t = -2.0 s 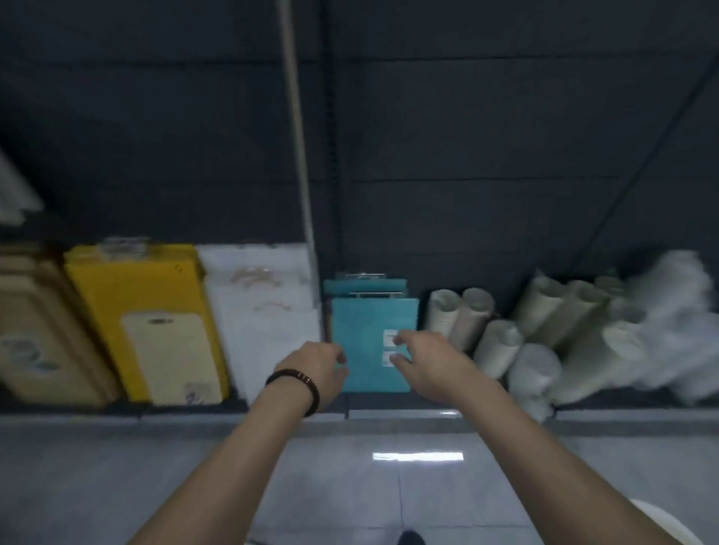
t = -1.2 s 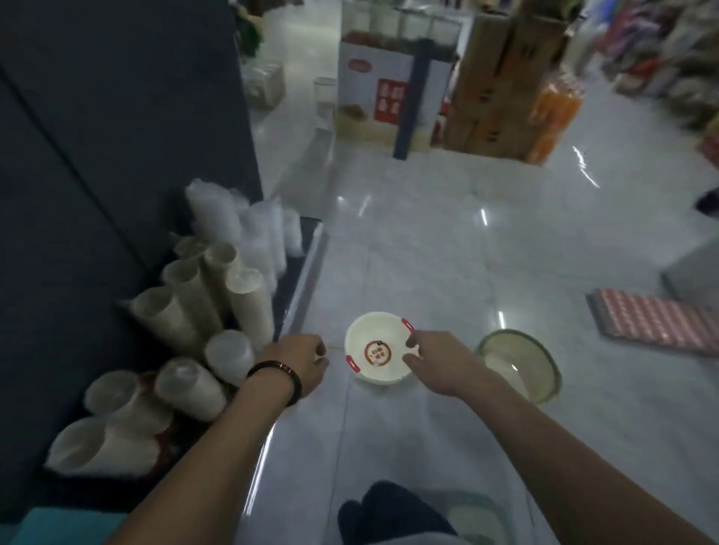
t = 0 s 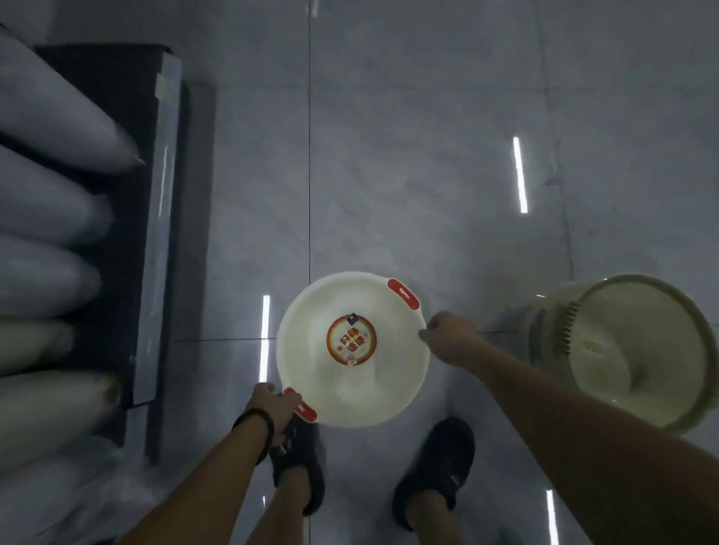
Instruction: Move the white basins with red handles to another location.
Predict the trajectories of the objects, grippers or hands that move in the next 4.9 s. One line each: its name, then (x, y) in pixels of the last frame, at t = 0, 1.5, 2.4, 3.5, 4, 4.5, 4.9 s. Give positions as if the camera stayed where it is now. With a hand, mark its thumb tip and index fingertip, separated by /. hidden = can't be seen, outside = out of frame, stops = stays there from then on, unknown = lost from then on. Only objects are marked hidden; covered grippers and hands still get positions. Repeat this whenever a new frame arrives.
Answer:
white basins with red handles: (353, 348) hidden hidden hidden outside outside outside

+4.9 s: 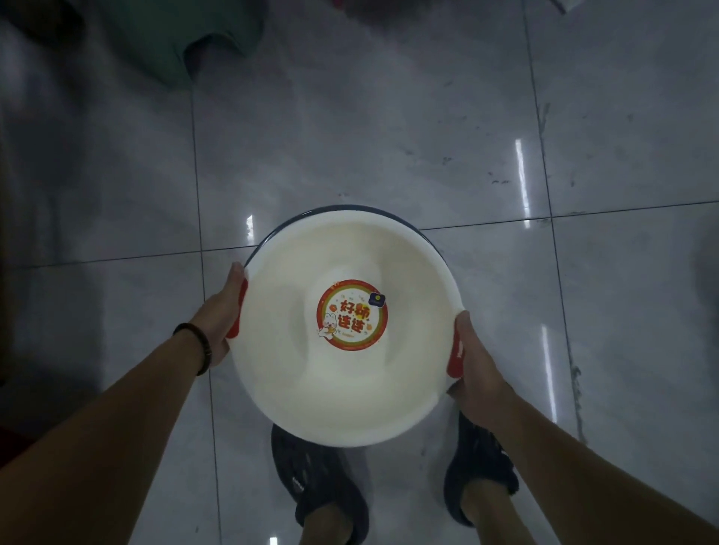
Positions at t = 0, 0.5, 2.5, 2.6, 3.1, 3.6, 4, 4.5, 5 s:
white basins with red handles: (347, 327) (647, 335) hidden hidden hidden hidden hidden hidden outside
cream basins with dark blue rims: (346, 318) (608, 300) hidden hidden hidden hidden hidden hidden outside
left hand: (241, 256)/(265, 291) (326, 148)/(340, 214) unknown
right hand: (461, 314)/(436, 317) outside unknown

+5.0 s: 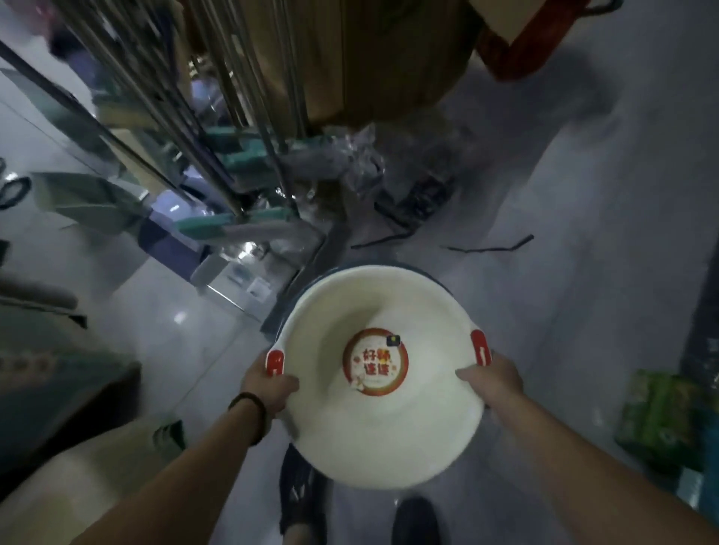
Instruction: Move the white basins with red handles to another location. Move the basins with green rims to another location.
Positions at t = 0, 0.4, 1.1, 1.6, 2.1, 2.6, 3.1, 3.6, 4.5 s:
white basins with red handles: (380, 375) (376, 347) stops
cream basins with dark blue rims: (377, 370) (374, 351) (374, 337) stops
left hand: (296, 384)/(287, 354) (309, 360)/(292, 340) (267, 445)/(259, 429) unknown
right hand: (460, 376)/(464, 368) (442, 344)/(450, 342) (365, 402)/(370, 378) unknown

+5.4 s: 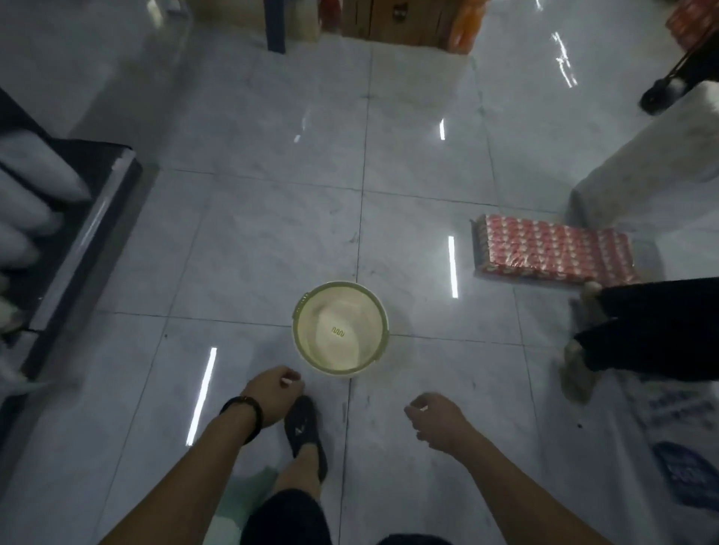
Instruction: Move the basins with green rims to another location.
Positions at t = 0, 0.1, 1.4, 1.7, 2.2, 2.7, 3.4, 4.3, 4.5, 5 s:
cream basins with green rims: (340, 328) (340, 328) (309, 298) (234, 323) outside hidden hidden hidden hidden hidden
left hand: (306, 381)/(300, 380) (305, 343)/(301, 347) (235, 294)/(247, 291) (101, 387)/(145, 375) unknown
right hand: (404, 407)/(410, 414) (397, 372)/(400, 380) (358, 266)/(352, 279) (280, 244)/(282, 260) outside unknown

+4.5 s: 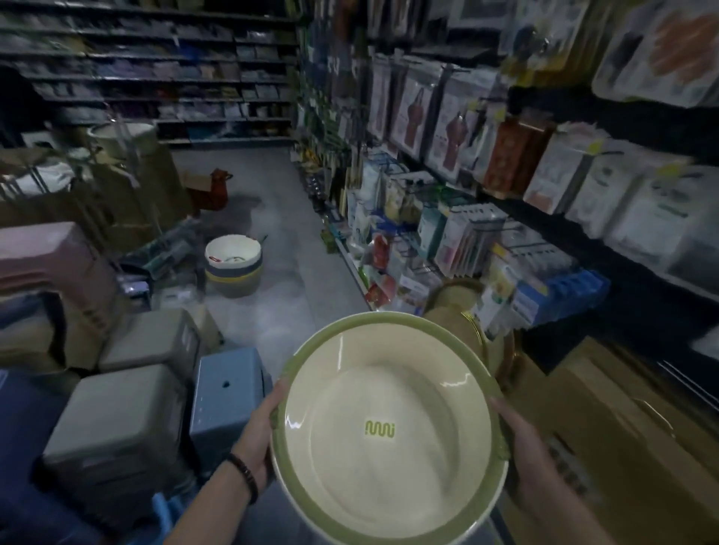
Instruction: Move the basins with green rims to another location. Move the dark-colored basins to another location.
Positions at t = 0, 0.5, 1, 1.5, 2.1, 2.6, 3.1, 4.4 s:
cream basins with green rims: (389, 433) (338, 264) (300, 204) (271, 183) (234, 206) (232, 235) (224, 204) hidden
left hand: (290, 382)/(313, 397) (273, 257)/(290, 266) (256, 199)/(265, 209) (250, 187)/(248, 197) (217, 219)/(214, 220) (220, 248)/(213, 251) (208, 215)/(207, 222) (291, 242)/(293, 252)
right hand: (485, 398)/(468, 411) (379, 235)/(377, 246) (326, 188)/(325, 195) (295, 178)/(292, 180) (253, 198)/(253, 203) (248, 229)/(249, 232) (218, 204)/(218, 209) (260, 239)/(257, 250)

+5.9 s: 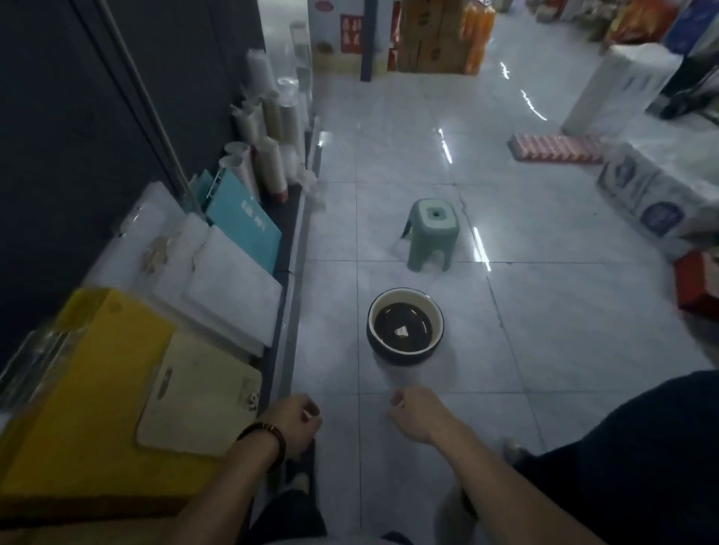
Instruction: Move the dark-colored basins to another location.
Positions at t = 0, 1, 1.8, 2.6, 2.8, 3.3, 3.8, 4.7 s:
dark panda basins with cream inner rims: (406, 325) (406, 325) (404, 323) (462, 275) (485, 270) (522, 418) outside hidden
left hand: (322, 419)/(320, 419) (373, 281)/(369, 281) (376, 318)/(375, 321) (449, 241)/(444, 255) (481, 229)/(476, 247) (574, 355)/(566, 376) outside unknown
right hand: (392, 409)/(399, 415) (436, 301)/(440, 311) (433, 327)/(431, 330) (485, 307)/(477, 319) (499, 309)/(486, 323) (480, 507)/(466, 502) outside unknown

